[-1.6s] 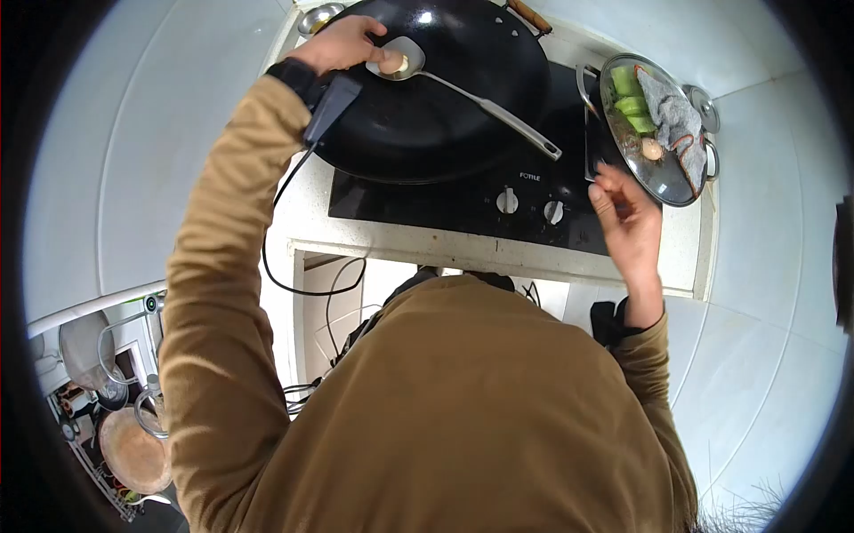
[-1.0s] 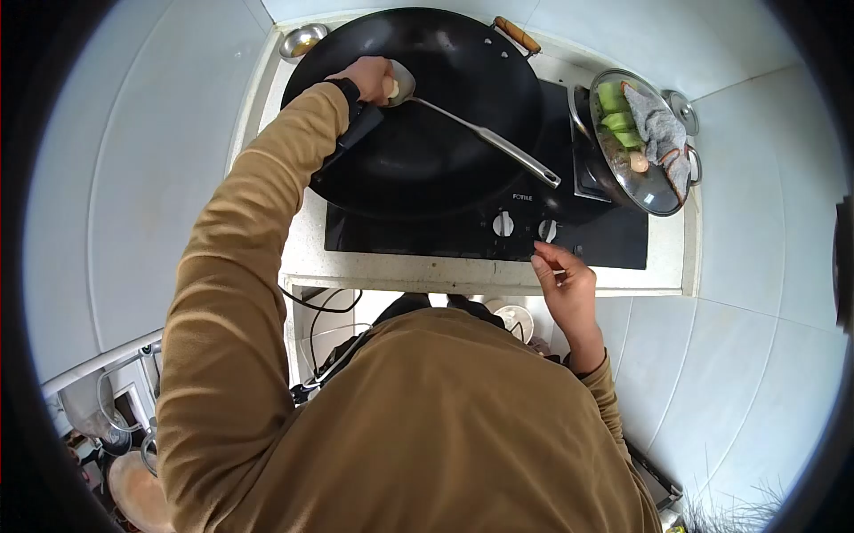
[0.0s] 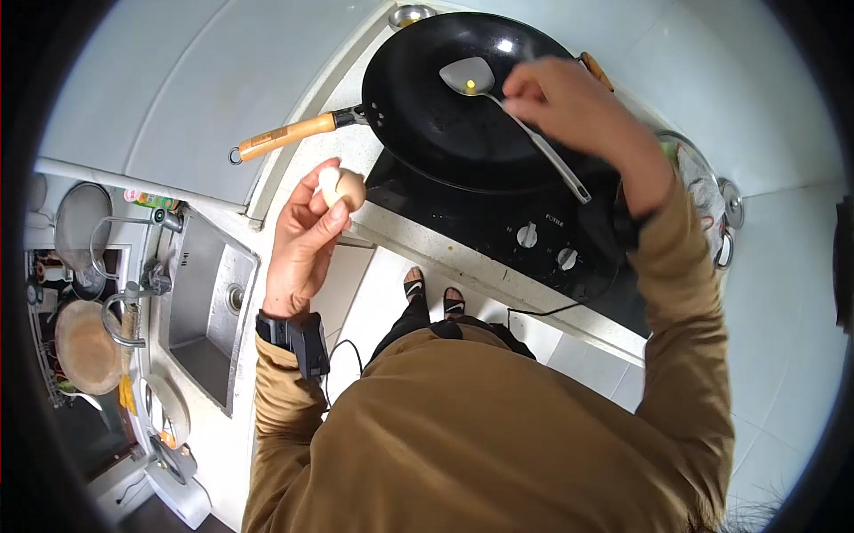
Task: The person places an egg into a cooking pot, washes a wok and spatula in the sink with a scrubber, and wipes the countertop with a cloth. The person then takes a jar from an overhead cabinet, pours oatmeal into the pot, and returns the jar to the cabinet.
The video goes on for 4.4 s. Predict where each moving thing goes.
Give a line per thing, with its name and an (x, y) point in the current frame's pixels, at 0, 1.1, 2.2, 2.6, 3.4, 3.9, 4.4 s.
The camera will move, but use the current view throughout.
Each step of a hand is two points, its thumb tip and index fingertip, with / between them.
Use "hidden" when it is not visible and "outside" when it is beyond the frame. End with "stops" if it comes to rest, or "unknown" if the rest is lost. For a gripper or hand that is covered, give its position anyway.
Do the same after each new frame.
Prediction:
brown egg: (343, 189) (220, 314) (212, 471) (194, 454) hidden hidden (192, 457)
left hand: (344, 203)/(341, 162) (233, 301)/(232, 291) (214, 468)/(211, 473) (198, 455)/(189, 456) (203, 455)/(190, 451) (205, 461)/(196, 455) (159, 456)/(154, 452)
right hand: (512, 106)/(517, 99) (347, 131)/(327, 133) (203, 465)/(202, 460) (193, 457)/(196, 447) (195, 468)/(195, 461) (200, 480)/(199, 472) (196, 480)/(196, 466)

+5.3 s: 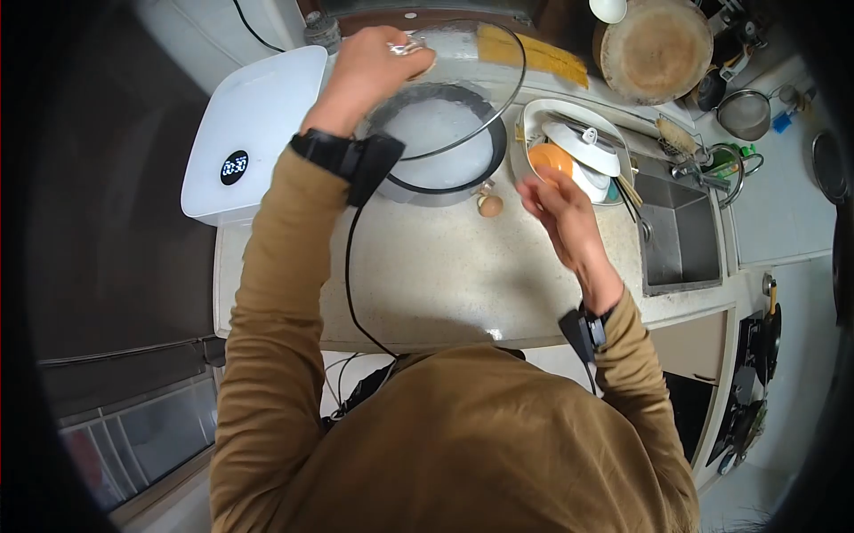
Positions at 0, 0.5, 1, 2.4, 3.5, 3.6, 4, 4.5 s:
brown egg: (490, 205) (490, 205) (487, 203) (495, 224) (473, 249) (474, 250) (466, 248) (477, 250)
glass pot lid with metal knob: (443, 91) (361, 260) (344, 279) stops
left hand: (428, 58)/(402, 53) (348, 249)/(336, 230) (331, 273)/(321, 262) (438, 251)/(428, 224) (480, 264)/(473, 243) (478, 266)/(474, 241) (469, 263)/(471, 230) (489, 265)/(488, 208)
right hand: (544, 180)/(536, 167) (514, 216)/(518, 196) (488, 207)/(495, 185) (489, 242)/(504, 197) (491, 271)/(488, 231) (501, 274)/(500, 235) (520, 284)/(524, 249) (514, 252)/(501, 246)

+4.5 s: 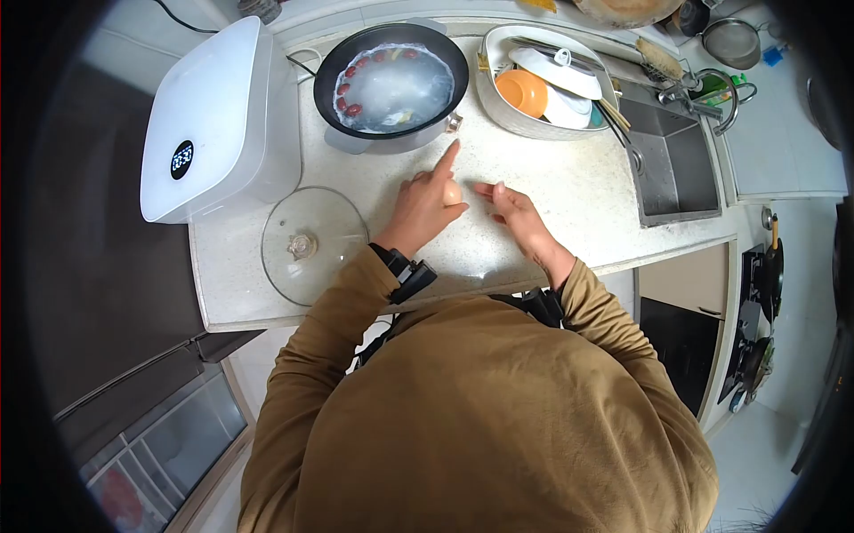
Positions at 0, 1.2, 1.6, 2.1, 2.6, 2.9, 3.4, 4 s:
brown egg: (451, 193) (379, 106) stops
glass pot lid with metal knob: (315, 245) (315, 245) (314, 239) (337, 249) (371, 199) (384, 180) (411, 79) (406, 80)
left hand: (464, 207)/(454, 145) (295, 244)/(281, 238) (317, 235)/(292, 232) (329, 245)/(310, 239) (369, 195)/(348, 183) (383, 169)/(360, 158) (407, 62)/(387, 52) (410, 62)/(386, 54)
right hand: (491, 190)/(477, 185) (555, 197)/(538, 190) (500, 210)/(486, 199) (515, 217)/(503, 206) (541, 226)/(531, 215) (549, 234)/(540, 223) (556, 245)/(549, 233) (568, 250)/(562, 238)

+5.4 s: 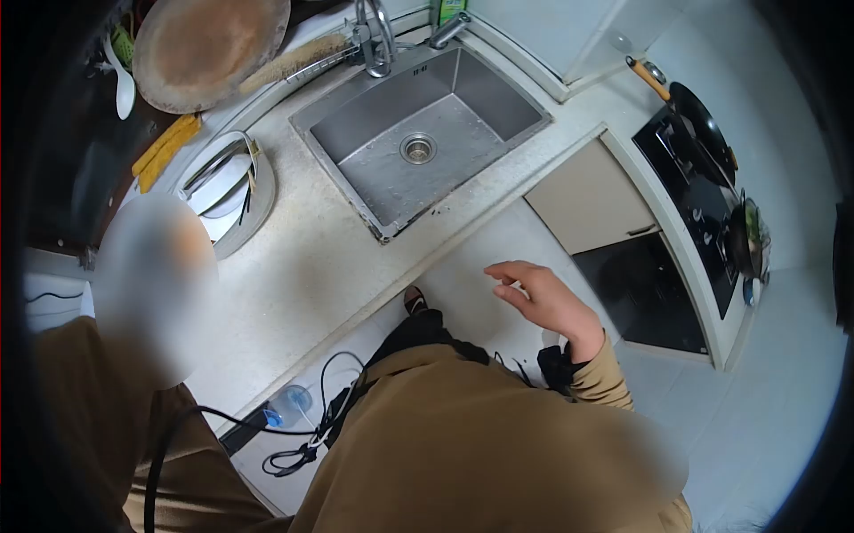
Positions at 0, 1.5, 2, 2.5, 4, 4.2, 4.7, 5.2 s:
grey cloth: hidden hidden hidden hidden (767, 221) (764, 237) (761, 239) (750, 179)
right hand: (499, 292)/(491, 273) (404, 45)/(401, 52) (382, 76)/(365, 97) (390, 83)/(378, 112) (763, 222)/(767, 226) (764, 232)/(773, 235) (769, 244)/(772, 245) (773, 180)/(768, 179)

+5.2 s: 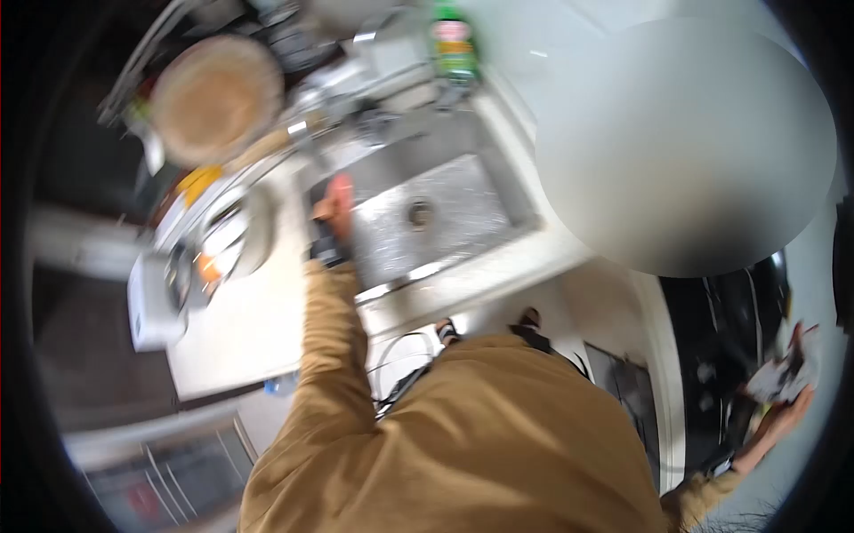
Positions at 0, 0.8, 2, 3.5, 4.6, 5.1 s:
grey cloth: (782, 369) (265, 301) hidden (252, 318) stops
black wok with wooden handle: (752, 268) (752, 268) (752, 268) (746, 266) (399, 254) (379, 234)
metal spatula: hidden hidden (756, 290) (745, 280) (407, 248) (375, 223)
left hand: (342, 192)/(340, 184) (266, 300)/(271, 292) (673, 184)/(669, 158) (663, 211)/(659, 203) (261, 332)/(250, 324) (266, 320)/(255, 313)
right hand: (807, 384)/(806, 373) (332, 241)/(332, 230) (771, 353)/(770, 358) (791, 293)/(784, 293) (490, 160)/(502, 175) (431, 139)/(443, 151)

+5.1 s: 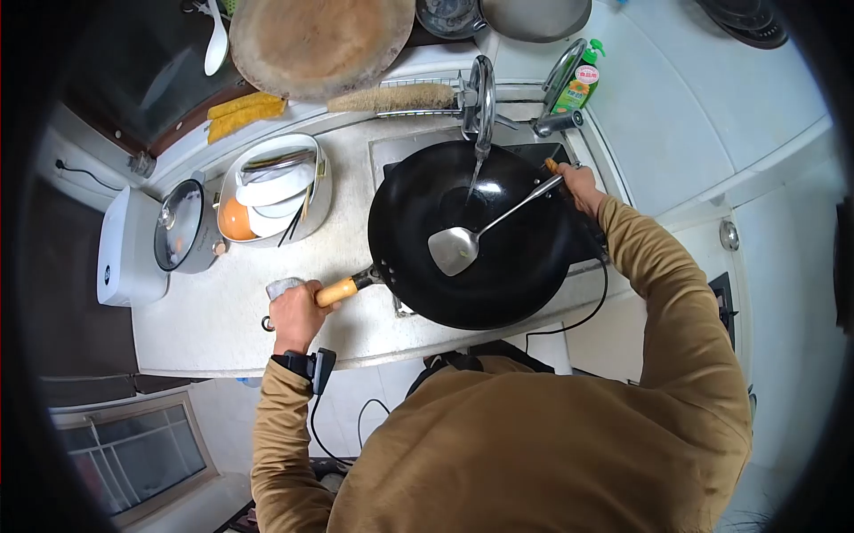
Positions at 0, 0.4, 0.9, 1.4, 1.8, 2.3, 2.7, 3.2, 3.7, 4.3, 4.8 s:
metal spatula: (491, 224) (490, 212) (495, 207) (489, 200) (489, 200) (489, 200) (489, 200) (489, 200) (484, 204) (494, 216) (473, 246)
steel wool scrubber: hidden hidden hidden hidden hidden (516, 93) (504, 214) stops
left hand: (337, 305)/(320, 294) (341, 298)/(324, 286) (345, 294)/(327, 285) (341, 303)/(326, 284) (323, 311)/(302, 295) (336, 278)/(317, 274) (437, 246)/(424, 234) (430, 261)/(418, 250) (433, 253)/(423, 242) (462, 248)/(455, 236) (491, 243)/(502, 258)
right hand: (557, 164)/(560, 177) (546, 159)/(547, 171) (544, 159)/(548, 170) (496, 105)/(501, 100) (478, 111)/(483, 107) (517, 102)/(521, 104) (513, 166)/(513, 155) (512, 113)/(510, 120) (540, 156)/(527, 147) (566, 207)/(557, 187) (508, 267)/(509, 258)

